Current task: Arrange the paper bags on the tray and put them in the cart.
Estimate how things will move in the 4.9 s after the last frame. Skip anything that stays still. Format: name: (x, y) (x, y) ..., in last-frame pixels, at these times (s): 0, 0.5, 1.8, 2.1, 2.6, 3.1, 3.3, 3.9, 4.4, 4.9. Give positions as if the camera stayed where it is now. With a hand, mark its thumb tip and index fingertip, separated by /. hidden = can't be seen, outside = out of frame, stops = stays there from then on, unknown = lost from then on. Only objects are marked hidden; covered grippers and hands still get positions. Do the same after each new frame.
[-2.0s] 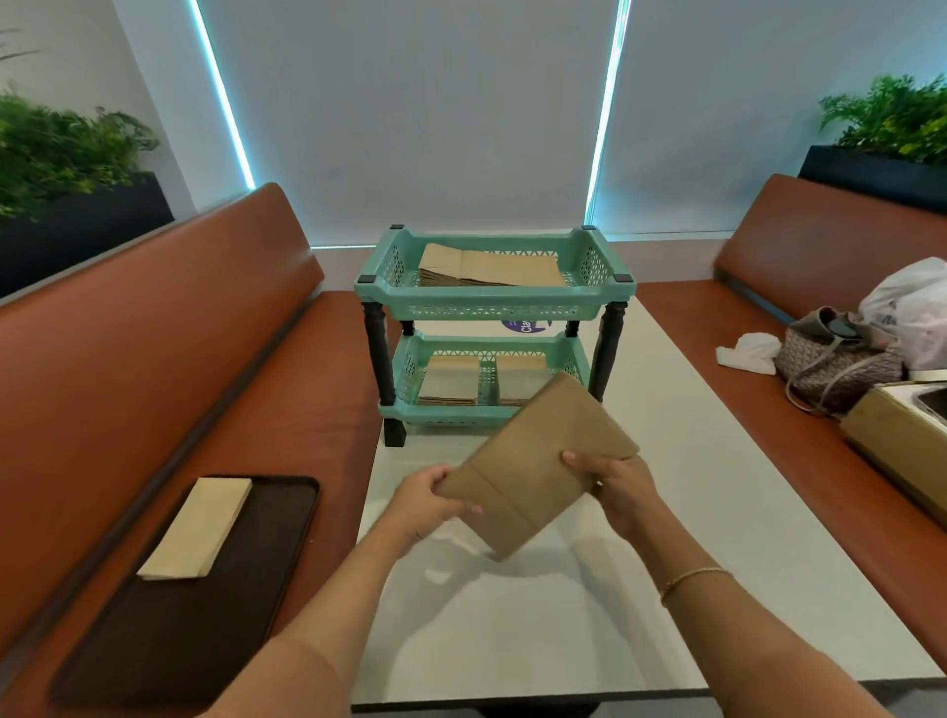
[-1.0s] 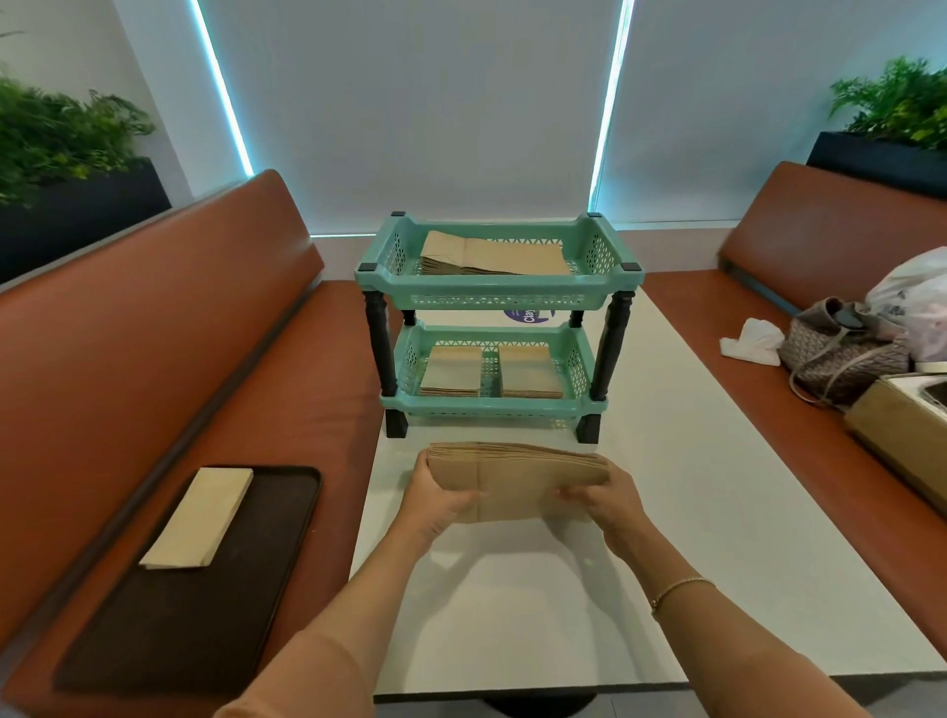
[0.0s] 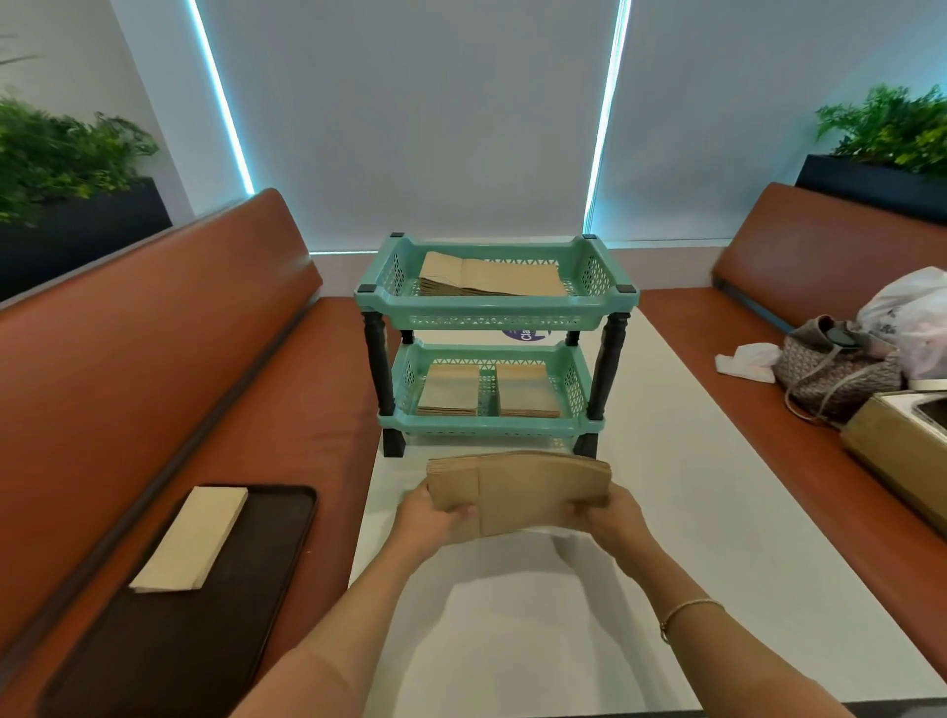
stack of brown paper bags: (518, 493) (496, 234) (485, 270) (484, 271) (484, 275) (488, 274) (488, 275) (496, 271) stops
left hand: (478, 509)/(459, 480) (452, 231)/(405, 204) (444, 249)/(416, 253) (444, 257)/(419, 259) unknown
right hand: (571, 510)/(568, 493) (550, 252)/(575, 215) (533, 268)/(542, 269) (526, 283)/(540, 278) (522, 280)/(536, 282) (525, 277)/(544, 277) (528, 279)/(547, 280) (412, 202)/(412, 187) (200, 440)/(192, 440) (213, 536)/(212, 536)

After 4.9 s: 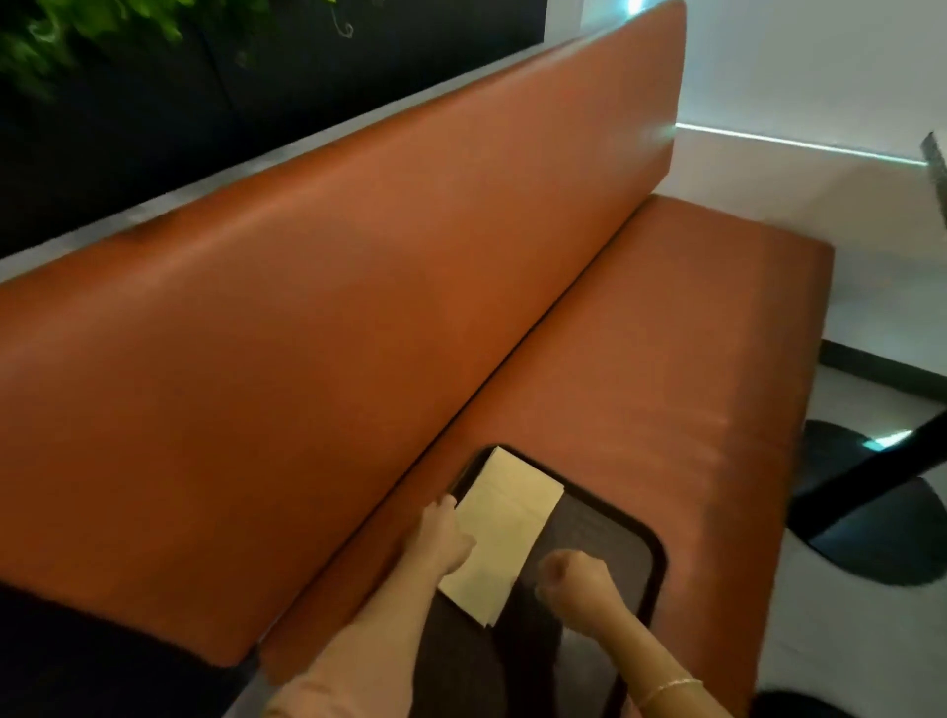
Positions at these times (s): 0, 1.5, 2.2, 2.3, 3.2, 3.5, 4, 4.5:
stack of brown paper bags: (502, 533) outside hidden hidden hidden hidden hidden hidden
left hand: (474, 535)/(451, 497) outside unknown
right hand: (540, 587)/(534, 581) outside unknown

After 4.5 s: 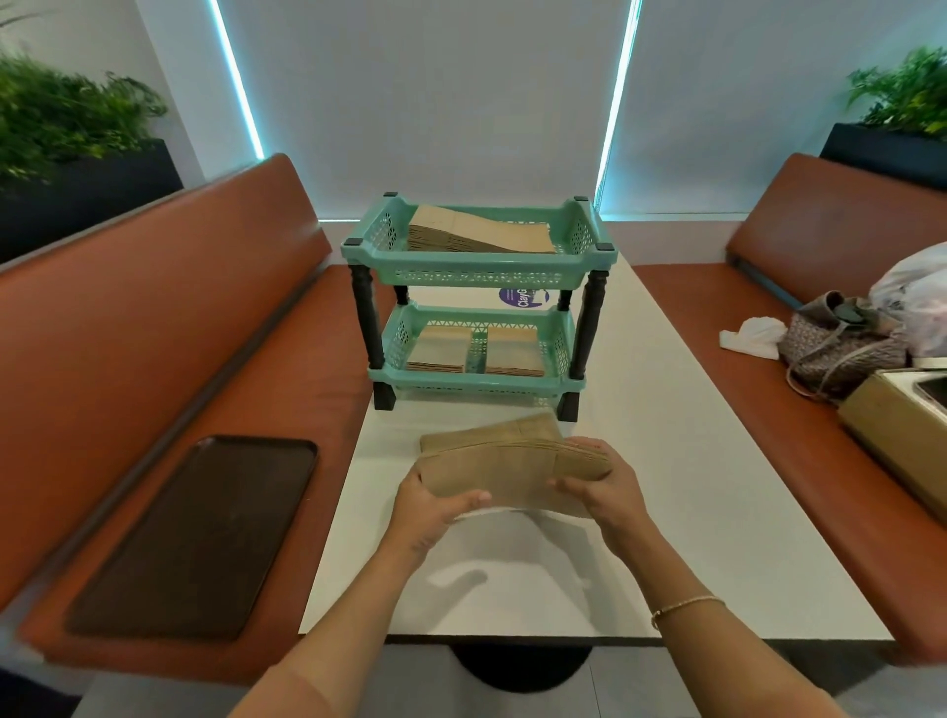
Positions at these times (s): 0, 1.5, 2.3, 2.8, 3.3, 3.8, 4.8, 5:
stack of brown paper bags: (513, 478) (518, 495) (526, 502) (528, 501) (542, 476) (536, 464) (483, 184) (486, 159)
left hand: (491, 496)/(461, 455) (463, 492)/(457, 464) (497, 523)/(456, 468) (490, 517)/(469, 480) (511, 503)/(510, 474) (530, 517)/(500, 466) (426, 171)/(410, 175) (434, 140)/(410, 148)
right hand: (548, 486)/(562, 443) (592, 494)/(606, 469) (566, 516)/(576, 478) (579, 521)/(576, 494) (537, 487)/(547, 442) (522, 511)/(530, 480) (553, 172)/(547, 166) (561, 158)/(554, 161)

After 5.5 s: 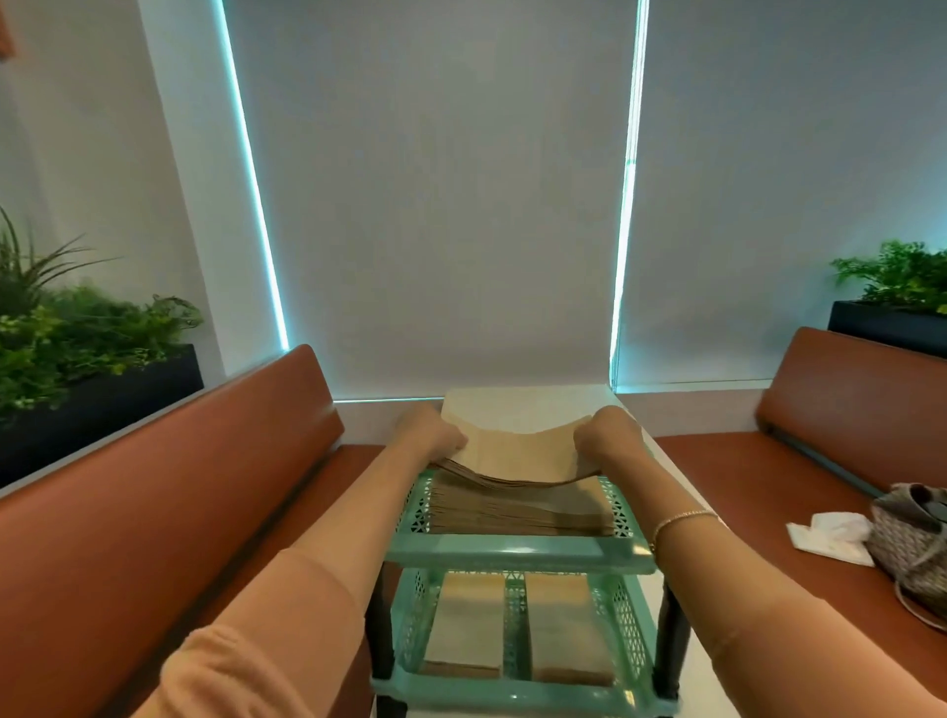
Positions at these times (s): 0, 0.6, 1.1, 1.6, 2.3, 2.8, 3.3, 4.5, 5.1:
stack of brown paper bags: (516, 453) (514, 470) (511, 474) (511, 472) (523, 481) stops
left hand: (461, 436)/(440, 425) (460, 452)/(425, 447) (456, 456)/(431, 460) (456, 451)/(431, 455) (465, 435)/(446, 432) outside outside outside outside
right hand: (587, 430)/(588, 436) (574, 464)/(582, 472) (553, 479)/(576, 475) (551, 527)/(569, 480) (571, 481)/(595, 423) outside outside outside outside

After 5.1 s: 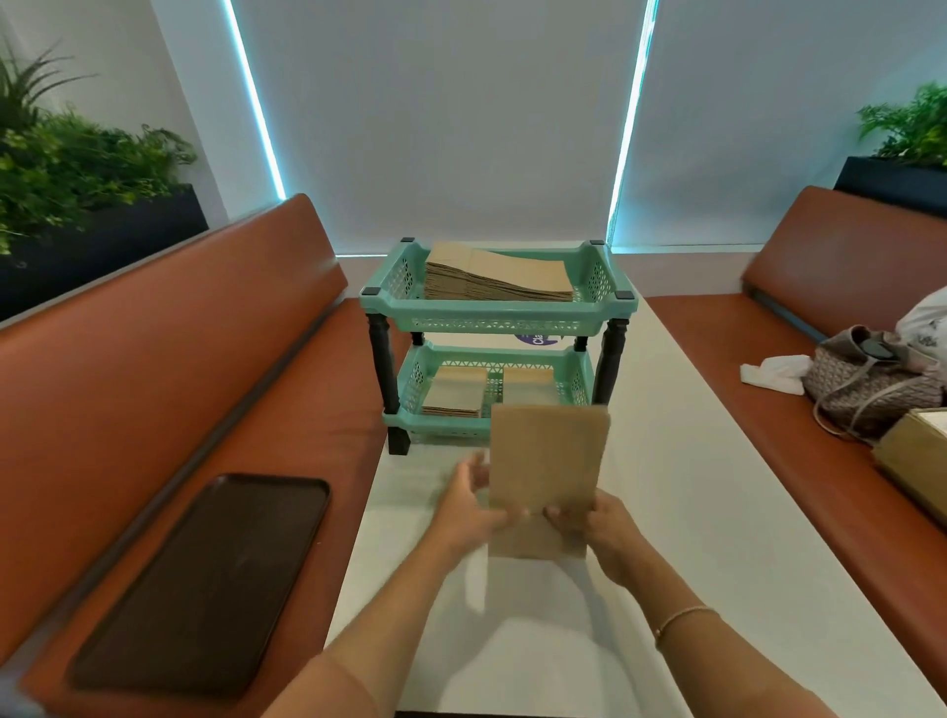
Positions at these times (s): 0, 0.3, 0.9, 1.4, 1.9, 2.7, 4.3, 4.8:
stack of brown paper bags: (545, 480) (544, 496) (534, 468) (534, 513) (537, 511) (508, 300) (494, 272) (500, 272)
left hand: (531, 514)/(490, 456) (525, 500)/(516, 494) (489, 520)/(484, 494) (497, 515)/(475, 480) (499, 535)/(486, 497) (453, 310)/(440, 279) (451, 256)/(440, 264) (468, 256)/(455, 267)
right hand: (536, 510)/(545, 493) (528, 518)/(535, 491) (585, 455)/(586, 421) (587, 531)/(586, 504) (579, 531)/(585, 499) (560, 325)/(574, 286) (530, 277)/(550, 277) (532, 277)/(552, 285)

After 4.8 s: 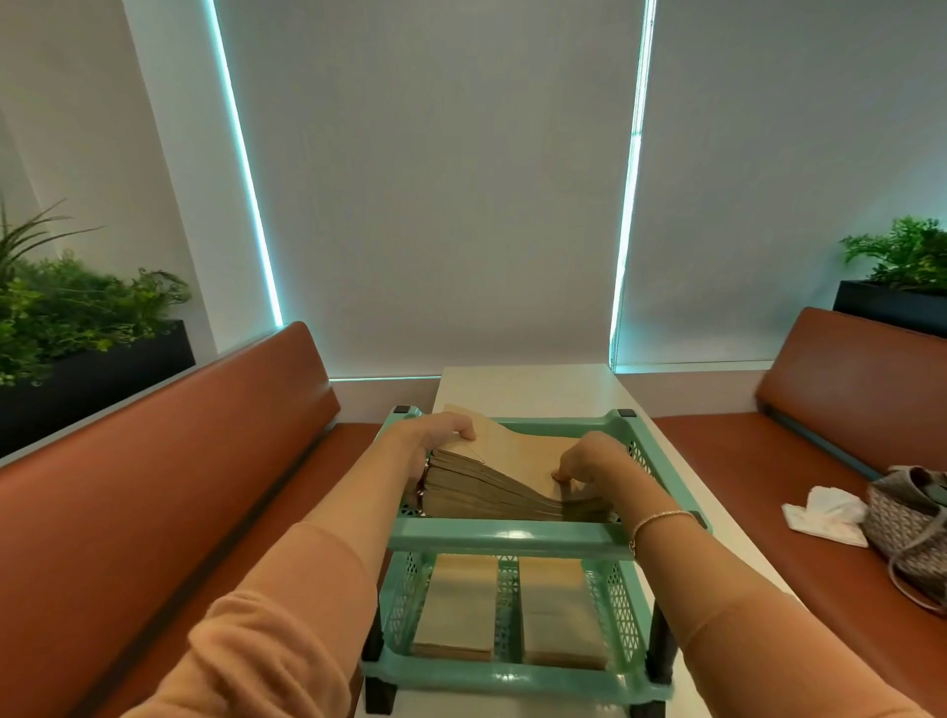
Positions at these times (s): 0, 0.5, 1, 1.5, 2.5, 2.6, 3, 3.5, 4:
stack of brown paper bags: (513, 453) (514, 453) (509, 433) (519, 463) (516, 461) (518, 465) (519, 465) (512, 467) (526, 448)
stack of brown paper bags: hidden hidden (509, 436) (519, 456) (516, 454) (518, 457) (519, 459) (512, 462) (526, 442)
left hand: (475, 442)/(458, 452) (499, 443)/(481, 456) (482, 439)/(456, 411) (470, 497)/(469, 434) (457, 481)/(453, 383) (452, 482)/(459, 400) (471, 477)/(472, 400) (471, 487)/(476, 406) (467, 474)/(464, 413)
right hand: (554, 462)/(578, 467) (559, 460)/(572, 469) (576, 453)/(569, 431) (573, 458)/(571, 434) (572, 454)/(600, 392) (579, 456)/(604, 389) (578, 452)/(602, 391) (509, 471)/(504, 384) (572, 428)/(583, 398)

